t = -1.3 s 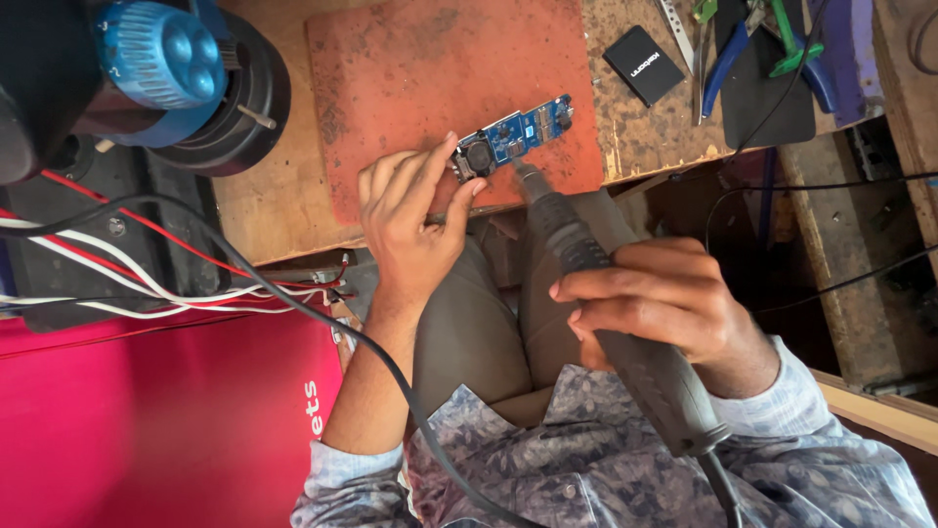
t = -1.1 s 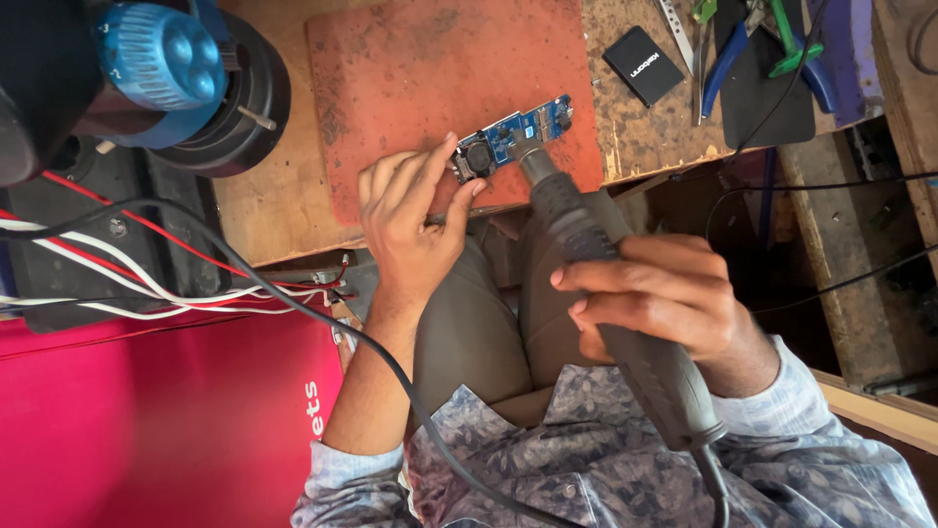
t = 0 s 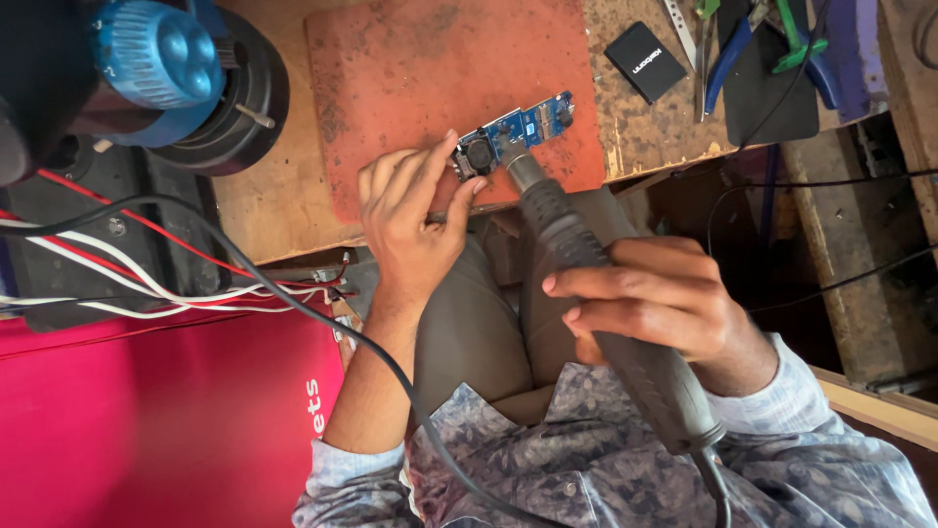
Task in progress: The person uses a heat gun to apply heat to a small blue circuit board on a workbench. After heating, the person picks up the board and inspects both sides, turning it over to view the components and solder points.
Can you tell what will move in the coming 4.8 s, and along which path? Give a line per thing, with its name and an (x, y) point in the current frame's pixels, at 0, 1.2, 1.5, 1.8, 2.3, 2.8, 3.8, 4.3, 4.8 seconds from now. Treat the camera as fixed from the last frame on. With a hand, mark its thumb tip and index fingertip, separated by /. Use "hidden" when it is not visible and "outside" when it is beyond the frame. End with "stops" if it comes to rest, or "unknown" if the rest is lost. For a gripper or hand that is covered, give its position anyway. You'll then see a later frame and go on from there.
black heat gun: (604, 299) (630, 278) (641, 273) stops
right hand: (558, 322)/(581, 305) (581, 279)/(603, 273) (590, 270)/(613, 268) (593, 269)/(613, 266) (589, 279)/(610, 274) (590, 280)/(611, 277) (586, 282)/(611, 278) (592, 277)/(620, 274) (592, 274)/(609, 265)

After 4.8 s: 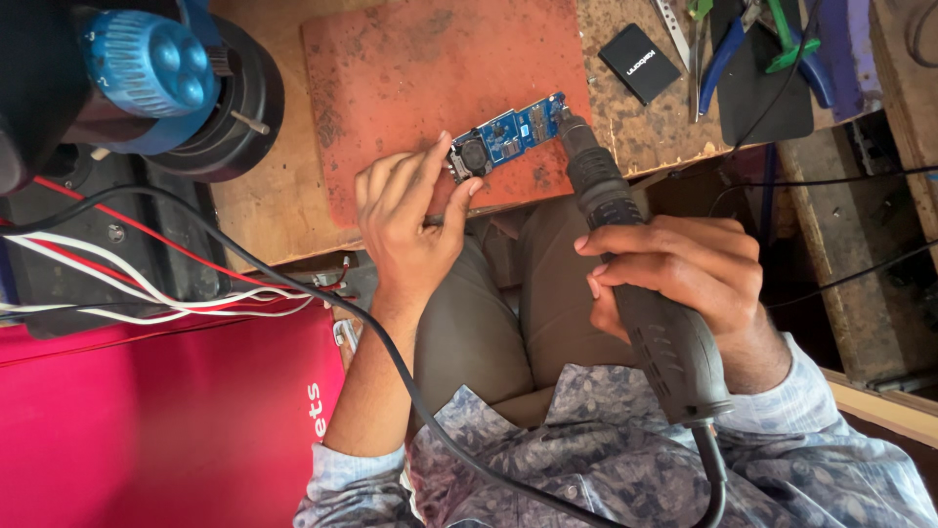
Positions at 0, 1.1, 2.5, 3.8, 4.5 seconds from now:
black heat gun: (636, 273) (612, 300) (637, 277) (649, 278) (656, 286)
right hand: (588, 273)/(605, 265) (570, 323)/(588, 301) (584, 285)/(611, 277) (605, 281)/(626, 273) (605, 289)/(629, 278)

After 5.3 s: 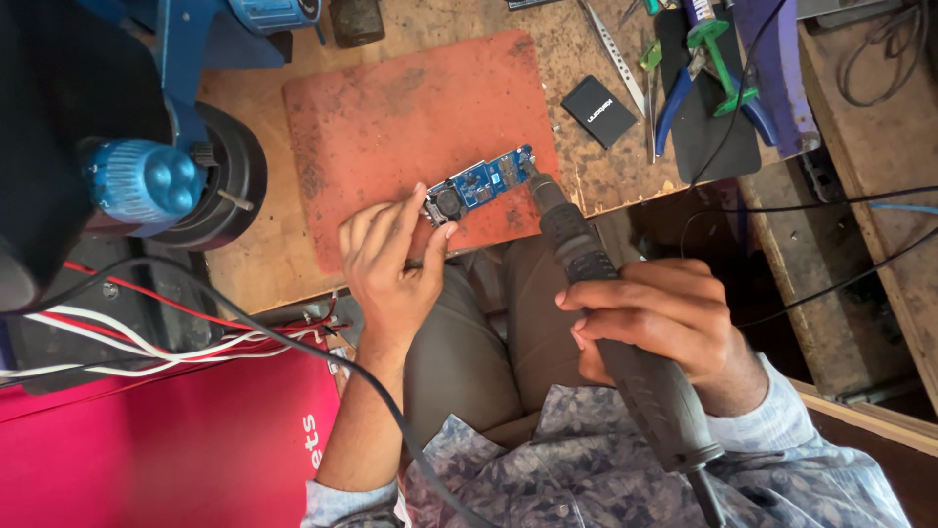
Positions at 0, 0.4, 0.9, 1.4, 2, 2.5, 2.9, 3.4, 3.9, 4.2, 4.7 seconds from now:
black heat gun: (616, 323) (613, 327) (601, 341) (603, 331) (608, 320) (594, 330) (614, 314) (616, 312) (603, 325) (598, 321) (604, 316)
right hand: (577, 324)/(592, 321) (569, 335)/(585, 323) (559, 359)/(575, 341) (564, 343)/(580, 334) (572, 327)/(580, 323) (559, 346)/(573, 338) (574, 317)/(585, 312) (575, 312)/(584, 309) (567, 332)/(579, 323) (562, 331)/(573, 321) (567, 324)/(576, 316)

